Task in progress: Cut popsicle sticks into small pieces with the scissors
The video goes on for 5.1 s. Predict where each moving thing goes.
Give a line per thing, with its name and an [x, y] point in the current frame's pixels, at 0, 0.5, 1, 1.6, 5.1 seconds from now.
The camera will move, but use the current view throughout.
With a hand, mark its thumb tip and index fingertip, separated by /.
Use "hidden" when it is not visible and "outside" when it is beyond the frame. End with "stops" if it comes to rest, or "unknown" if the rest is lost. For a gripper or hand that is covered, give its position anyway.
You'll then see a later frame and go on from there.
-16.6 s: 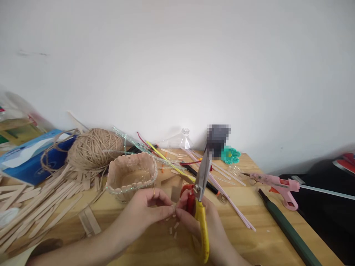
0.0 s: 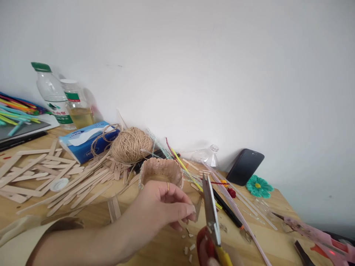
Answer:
scissors with red and yellow handles: hidden hidden [237, 245] [228, 229] hidden
small popsicle stick piece: hidden [195, 221] [195, 235] [202, 234] [201, 208]
left hand: [194, 209]/[192, 212] [197, 220]/[193, 218] [199, 234]/[196, 237] [208, 236]/[201, 234] [203, 212]/[197, 215]

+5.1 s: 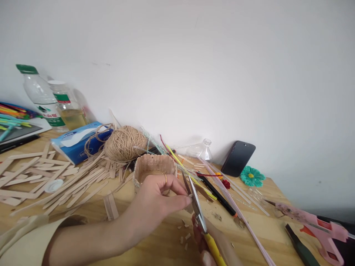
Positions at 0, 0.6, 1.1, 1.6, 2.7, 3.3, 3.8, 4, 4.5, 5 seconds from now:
small popsicle stick piece: [190, 197] [190, 196] [191, 192] [187, 241] [164, 264] [163, 263] [163, 263] [163, 263] [162, 261] hidden
left hand: [193, 199]/[186, 203] [190, 198]/[184, 201] [191, 195]/[189, 196] [186, 252]/[183, 249] outside outside outside outside outside [165, 250]/[164, 263]

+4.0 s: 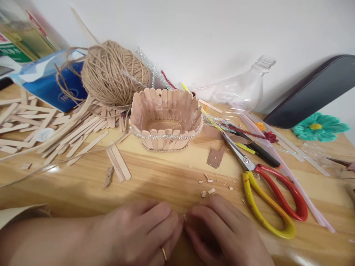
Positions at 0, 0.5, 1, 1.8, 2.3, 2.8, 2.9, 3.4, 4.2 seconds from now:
left hand: [172, 235]/[181, 232] [171, 230]/[175, 237] [188, 214]/[187, 221] [192, 208]/[190, 223] [187, 210]/[192, 224] [170, 187]/[164, 203] [176, 199]/[173, 205] [182, 207]/[176, 215] [182, 208]/[174, 219]
right hand: [197, 216]/[190, 222] [196, 213]/[189, 222] [204, 222]/[196, 225] [206, 225]/[193, 224] unknown

